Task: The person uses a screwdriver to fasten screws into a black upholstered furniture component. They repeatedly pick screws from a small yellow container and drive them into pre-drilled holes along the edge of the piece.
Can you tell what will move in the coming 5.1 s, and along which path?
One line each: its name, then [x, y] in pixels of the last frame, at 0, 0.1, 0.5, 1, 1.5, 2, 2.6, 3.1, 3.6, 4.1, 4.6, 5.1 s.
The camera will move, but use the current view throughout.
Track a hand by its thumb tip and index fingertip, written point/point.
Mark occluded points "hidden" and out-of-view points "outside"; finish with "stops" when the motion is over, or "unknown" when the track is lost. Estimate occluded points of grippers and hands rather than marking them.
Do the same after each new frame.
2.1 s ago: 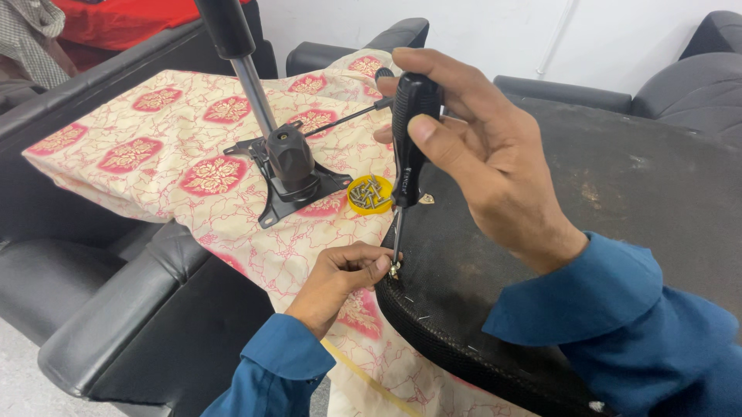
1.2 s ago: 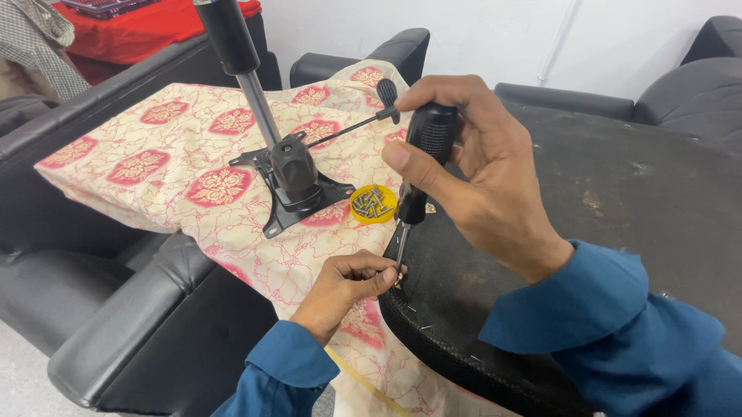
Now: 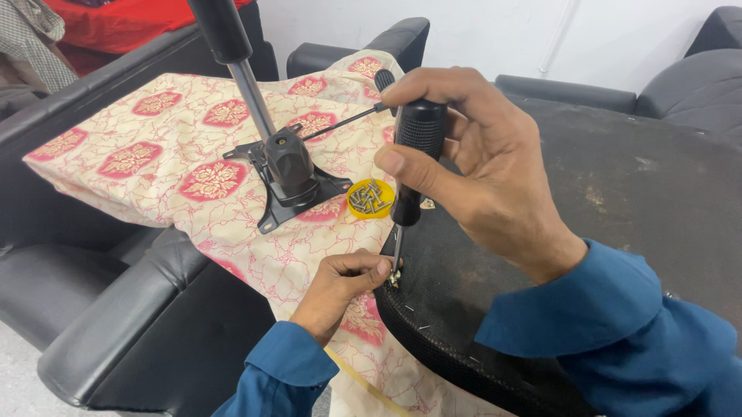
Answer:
black-handled screwdriver: [412, 176] [411, 176] [390, 178] [413, 164] [425, 168] [421, 178] [418, 174] [406, 177] [404, 176] [406, 176] [400, 179] [400, 182]
right hand: [387, 159]/[394, 106] [395, 153]/[393, 105] [391, 145]/[375, 95] [433, 131]/[413, 79] [438, 145]/[427, 93] [412, 171]/[416, 116] [403, 172]/[421, 112] [395, 171]/[405, 108] [411, 165]/[414, 107] [416, 172]/[415, 100] [435, 172]/[413, 104] [434, 157]/[412, 109]

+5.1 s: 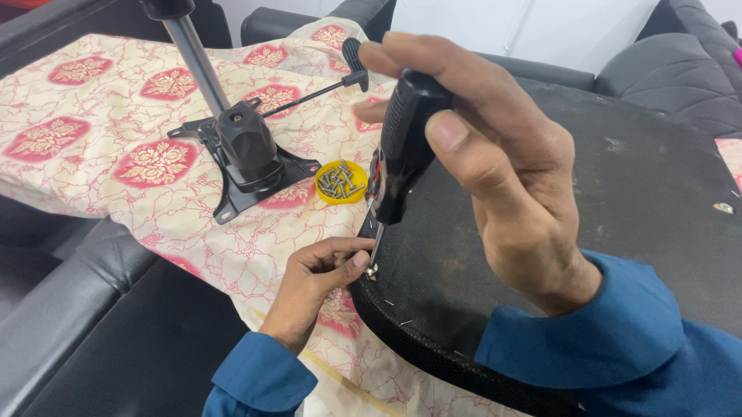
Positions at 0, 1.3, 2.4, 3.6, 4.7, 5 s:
black-handled screwdriver: [401, 160] [402, 158] [416, 157] [426, 162] [418, 163] [413, 154]
right hand: [449, 128]/[416, 66] [440, 133]/[411, 73] [407, 138]/[418, 79] [403, 146]/[421, 85] [408, 148]/[415, 88] [467, 118]/[430, 60]

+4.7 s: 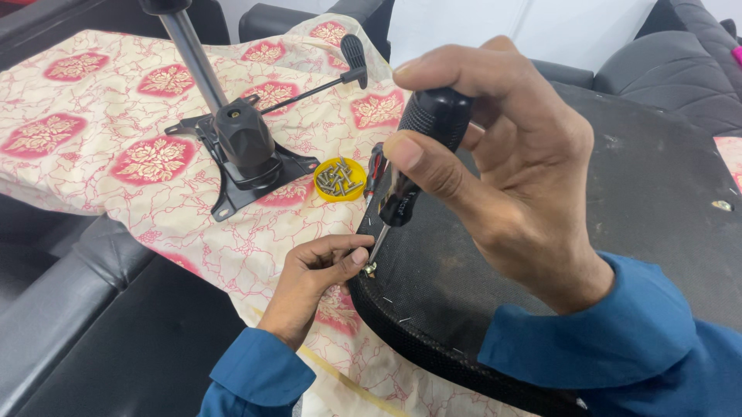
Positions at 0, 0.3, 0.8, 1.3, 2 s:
right hand: [403, 147]/[410, 88] [461, 117]/[425, 59] [456, 112]/[424, 39] [448, 126]/[414, 72] [449, 109]/[419, 49]

